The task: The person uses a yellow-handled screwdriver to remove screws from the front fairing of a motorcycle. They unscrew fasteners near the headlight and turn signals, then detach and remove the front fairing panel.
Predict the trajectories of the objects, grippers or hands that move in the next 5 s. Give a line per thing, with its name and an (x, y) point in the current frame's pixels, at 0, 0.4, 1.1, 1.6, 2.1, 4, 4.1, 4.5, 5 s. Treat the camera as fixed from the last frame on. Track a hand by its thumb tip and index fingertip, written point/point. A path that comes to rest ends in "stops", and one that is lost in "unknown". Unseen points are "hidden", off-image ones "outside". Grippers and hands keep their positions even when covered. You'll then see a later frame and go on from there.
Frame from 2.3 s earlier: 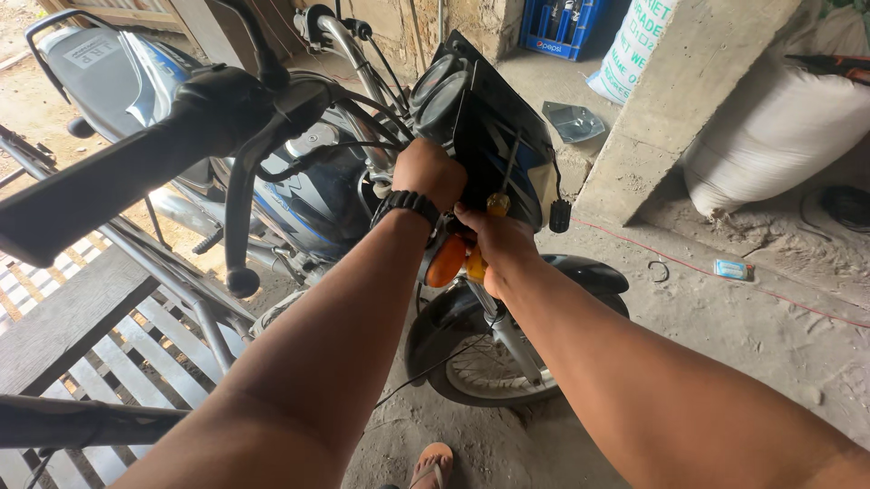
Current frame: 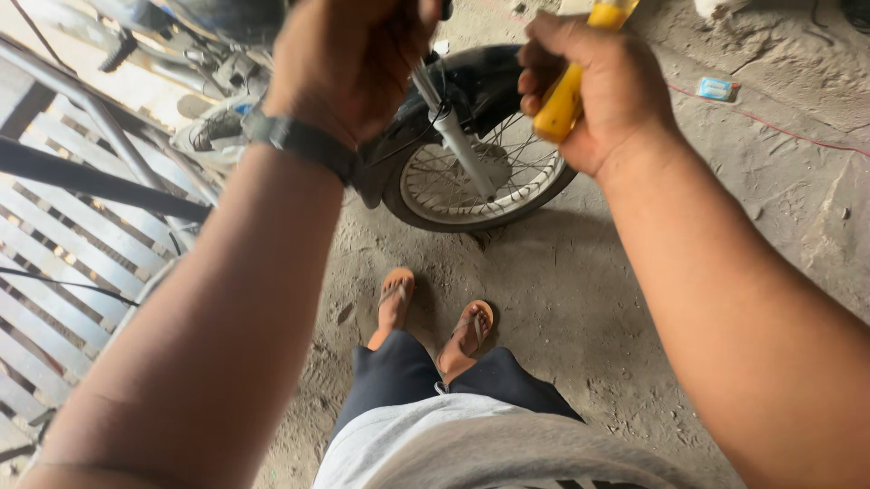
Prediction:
yellow-handled screwdriver: (598, 30) (630, 18) outside hidden outside outside hidden hidden hidden
small metal screw: hidden (513, 4) outside hidden hidden hidden hidden hidden hidden
left hand: outside (494, 10)/outside outside outside outside (743, 478)/(731, 464) (716, 428)/(705, 419) (561, 228)/(562, 220) outside
right hand: (541, 17)/(541, 31) (558, 36)/(562, 8) outside outside outside unknown

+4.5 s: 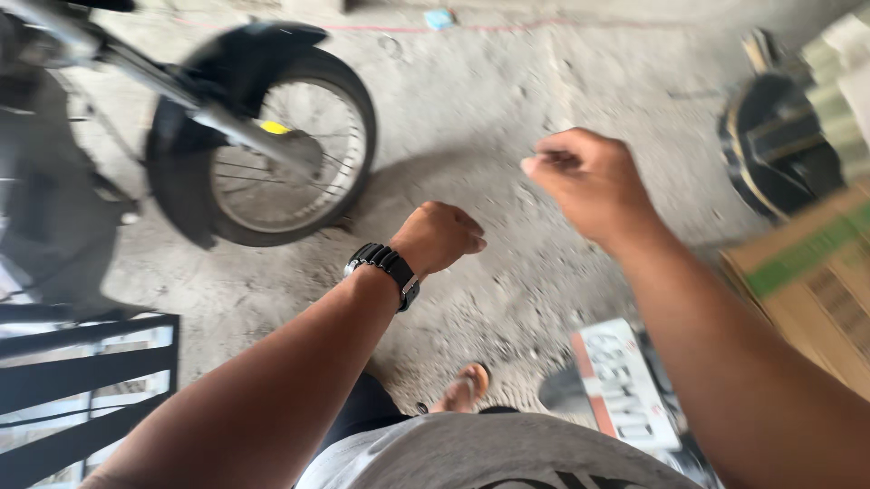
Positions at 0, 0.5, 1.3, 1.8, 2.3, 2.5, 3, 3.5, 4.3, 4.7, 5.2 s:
left hand: (481, 242)/(478, 236) (57, 66)/(67, 65) outside outside outside outside outside outside outside outside outside
right hand: (530, 166)/(536, 152) (283, 57)/(287, 59) outside outside outside outside outside outside outside outside outside

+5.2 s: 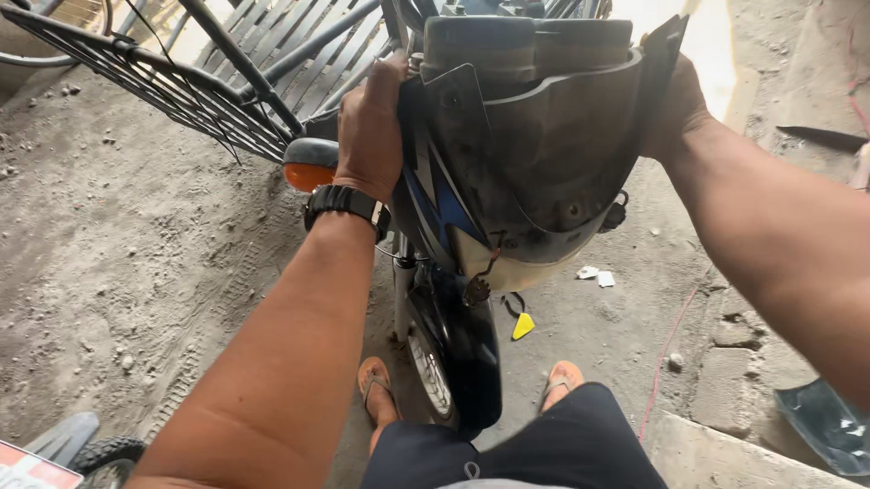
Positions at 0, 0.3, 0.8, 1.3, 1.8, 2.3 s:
black motorcycle front fairing: (527, 170) (524, 176) (529, 186) stops
left hand: (400, 65)/(412, 77) (375, 69)/(398, 87) (378, 55)/(413, 70) (376, 72)/(394, 72) (395, 89)/(415, 94) (394, 79)/(420, 86)
right hand: (651, 23)/(596, 52) (616, 52)/(567, 76) (666, 66)/(620, 80) (682, 83)/(643, 86) (683, 84)/(643, 90) (655, 75)/(623, 92)

